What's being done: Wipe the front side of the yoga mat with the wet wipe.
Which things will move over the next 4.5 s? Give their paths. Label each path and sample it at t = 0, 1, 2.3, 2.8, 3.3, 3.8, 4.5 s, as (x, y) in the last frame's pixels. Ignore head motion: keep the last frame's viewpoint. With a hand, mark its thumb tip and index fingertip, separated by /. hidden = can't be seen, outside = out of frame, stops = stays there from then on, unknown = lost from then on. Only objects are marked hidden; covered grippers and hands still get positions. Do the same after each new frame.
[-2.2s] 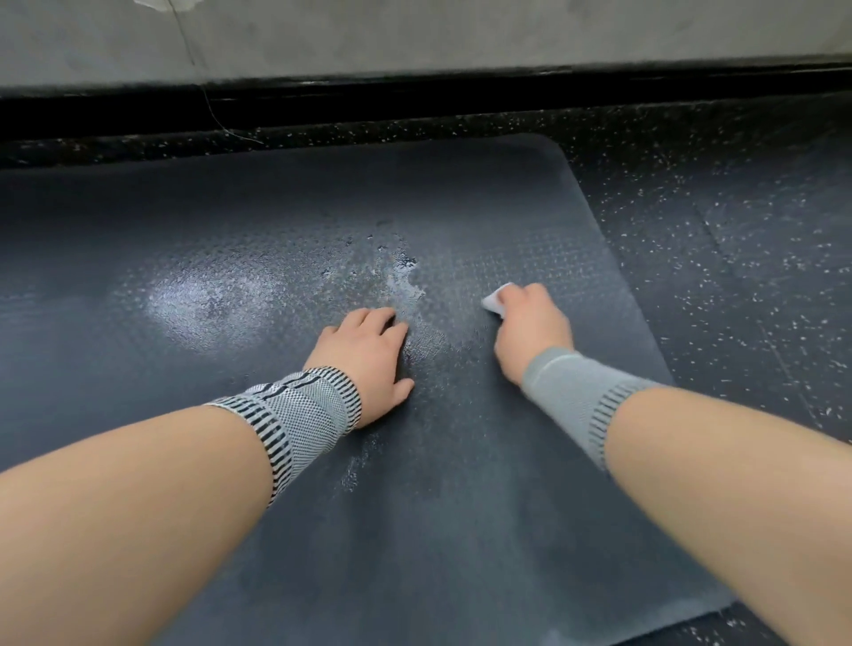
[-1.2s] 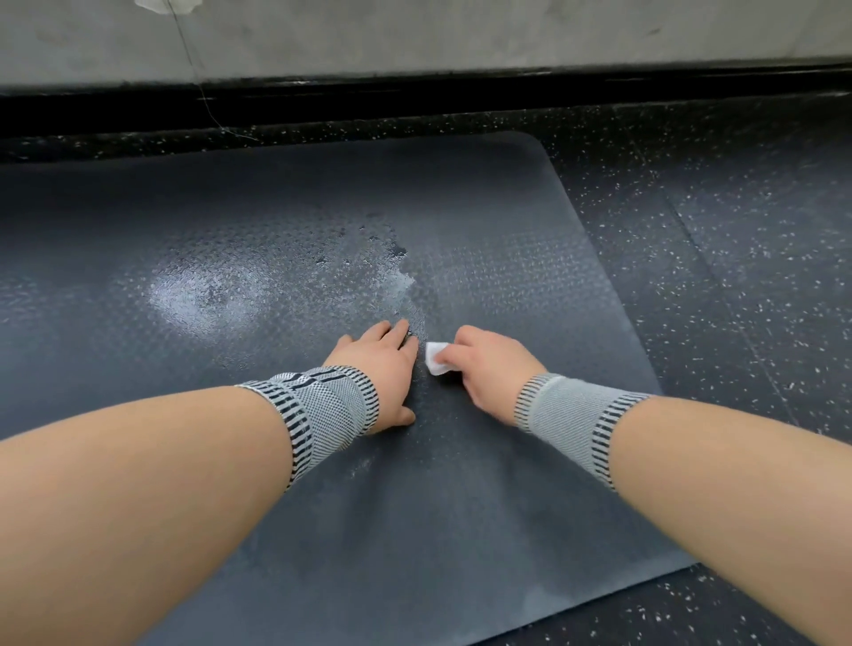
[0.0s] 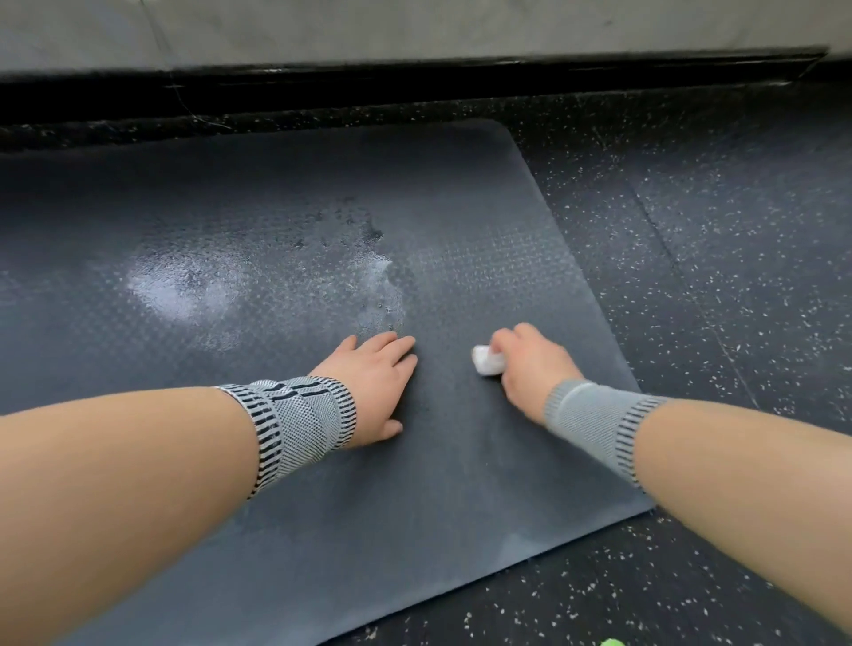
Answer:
white wet wipe: (487, 360) (497, 460) (443, 513) (411, 563) (371, 554) (386, 437) (357, 439)
left hand: (404, 422)/(415, 348) (404, 513)/(453, 424) (341, 468)/(398, 389) (320, 462)/(373, 378) (309, 461)/(348, 359) (324, 439)/(350, 357) (327, 413)/(326, 330)
right hand: (510, 366)/(496, 349) (521, 465)/(503, 449) (473, 501)/(443, 487) (449, 543)/(418, 541) (412, 549)/(381, 544) (408, 447)/(392, 428) (382, 450)/(366, 444)

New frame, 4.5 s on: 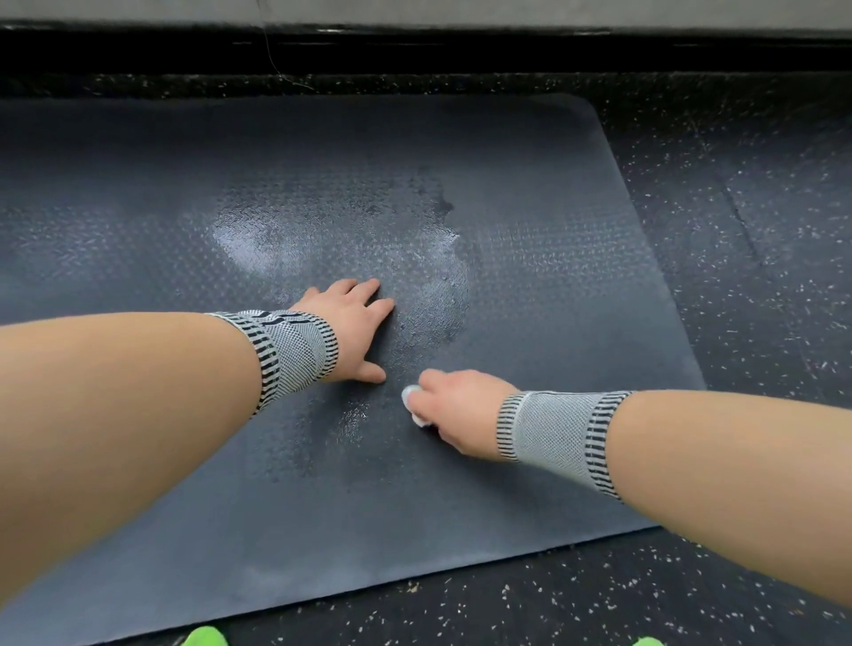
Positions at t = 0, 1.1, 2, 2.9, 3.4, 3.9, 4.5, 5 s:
white wet wipe: (414, 405) (444, 297) (427, 277) (402, 241) (402, 227) (394, 196) (383, 176) (429, 100)
left hand: (386, 376)/(390, 296) (378, 369)/(376, 262) (390, 301)/(372, 263) (361, 209)/(339, 174) stops
right hand: (437, 418)/(422, 411) (453, 307)/(449, 300) (427, 270)/(438, 267) (413, 252)/(403, 249) (414, 230)/(406, 225) (405, 200)/(398, 196) (396, 184)/(390, 177) (433, 98)/(444, 113)

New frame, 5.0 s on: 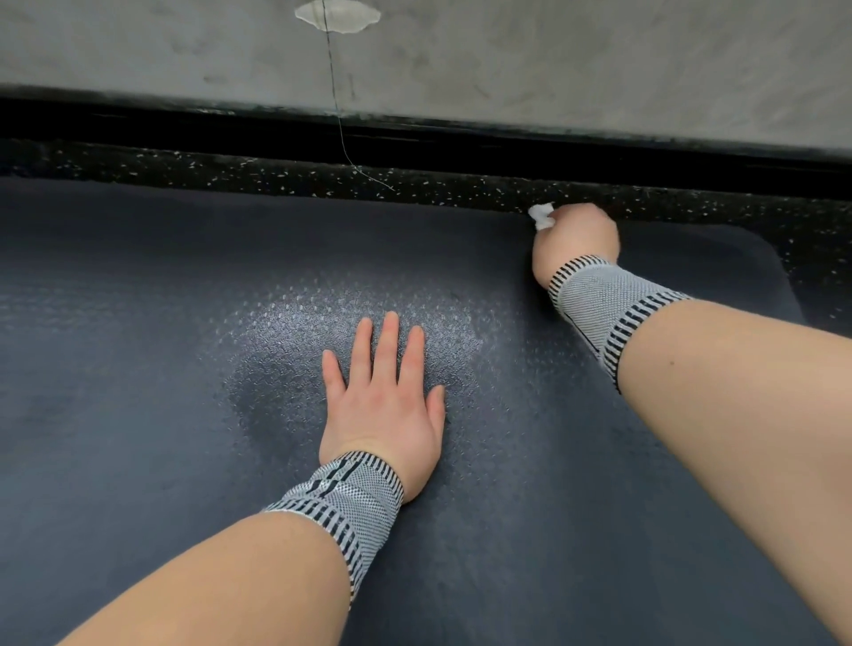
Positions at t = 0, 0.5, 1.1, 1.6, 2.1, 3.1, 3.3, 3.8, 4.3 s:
white wet wipe: (541, 216) (509, 210) (492, 267) (481, 371) (482, 322) (499, 530) (519, 383) (490, 617) outside
left hand: (435, 379)/(409, 315) (436, 379)/(408, 314) (436, 378)/(409, 316) (434, 379)/(409, 316) (434, 377)/(408, 316) (434, 372)/(412, 315) (436, 403)/(419, 335) (422, 555)/(423, 441) outside/(417, 510)
right hand: (548, 217)/(557, 231) (515, 201)/(516, 213) (518, 262)/(489, 241) (503, 371)/(465, 352) (503, 340)/(485, 307) (520, 513)/(477, 501) (544, 397)/(516, 374) (513, 605)/(465, 593) outside/(457, 626)

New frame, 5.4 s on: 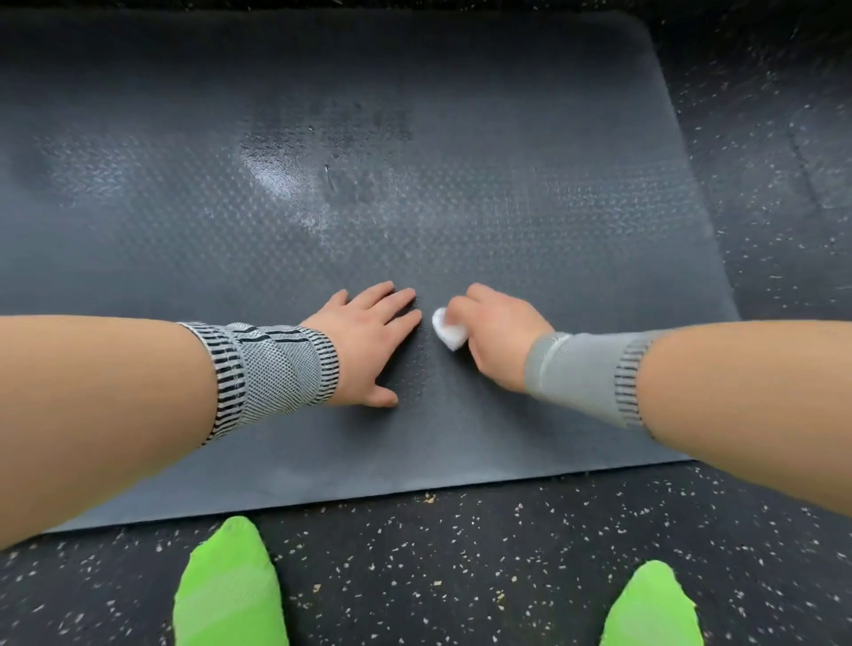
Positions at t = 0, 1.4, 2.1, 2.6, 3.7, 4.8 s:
white wet wipe: (449, 329) (414, 334) (399, 449) (411, 422) (390, 362) (377, 296)
left hand: (399, 397)/(419, 302) (393, 339)/(397, 362) (342, 382)/(365, 297) (340, 382)/(362, 298) (348, 319)/(353, 268) (348, 284)/(349, 269)
right hand: (474, 331)/(449, 314) (423, 333)/(418, 318) (419, 437)/(400, 430) (429, 413)/(415, 406) (408, 351)/(388, 348) (399, 289)/(378, 286)

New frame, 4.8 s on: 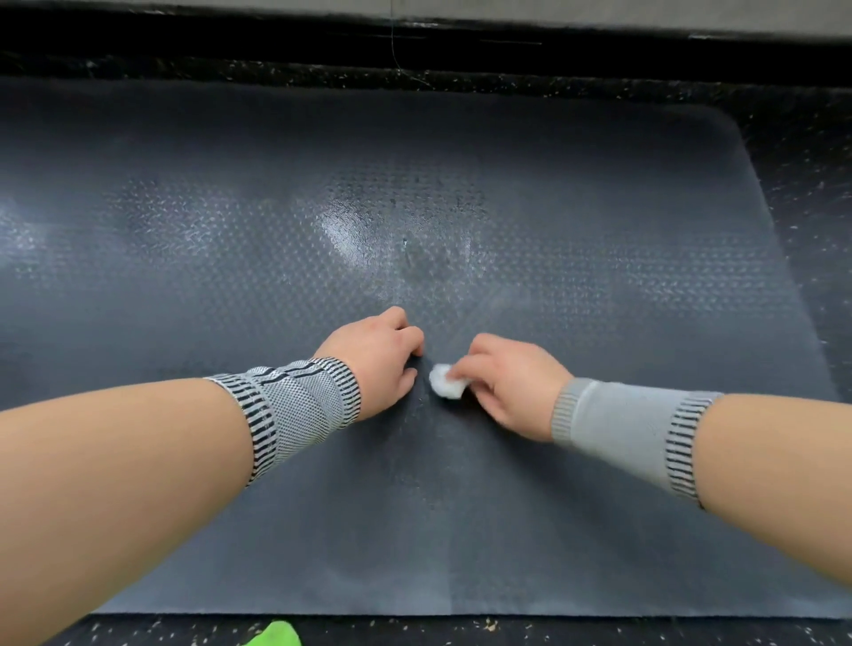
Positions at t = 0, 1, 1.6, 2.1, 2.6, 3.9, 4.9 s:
white wet wipe: (447, 381) (453, 300) (479, 189) (480, 160) (499, 113) (455, 97) (431, 220)
left hand: (418, 364)/(418, 346) (417, 253)/(375, 173) (417, 272)/(382, 172) (417, 275)/(384, 175) (417, 275)/(385, 176) (419, 278)/(384, 179) (414, 276)/(380, 171)
right hand: (472, 377)/(448, 369) (472, 297)/(448, 289) (496, 187)/(479, 180) (493, 162)/(478, 152) (509, 118)/(502, 114) (465, 92)/(465, 98) (446, 202)/(421, 206)

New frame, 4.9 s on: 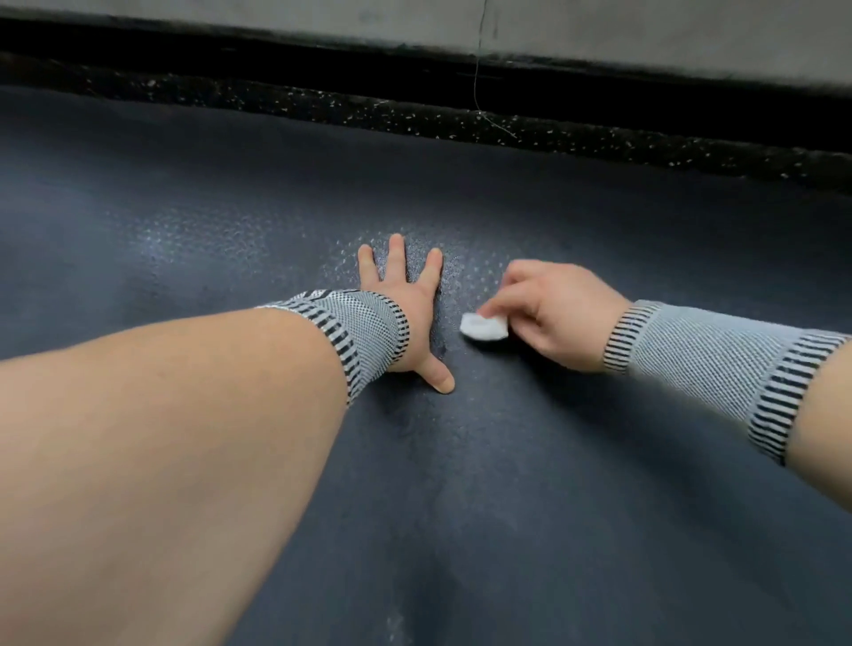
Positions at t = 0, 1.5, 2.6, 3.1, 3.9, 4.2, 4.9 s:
white wet wipe: (483, 326) (502, 394) (438, 408) (482, 347) (418, 601) (495, 455) (388, 637)
left hand: (450, 389)/(432, 245) (446, 383)/(421, 314) (378, 497)/(405, 347) (378, 497)/(404, 348) (378, 497)/(402, 348) (362, 507)/(408, 400) outside/(370, 526)
right hand: (507, 308)/(474, 304) (525, 410)/(501, 389) (454, 418)/(435, 399) (503, 366)/(483, 346) (451, 614)/(416, 604) (524, 476)/(495, 443) outside/(393, 625)

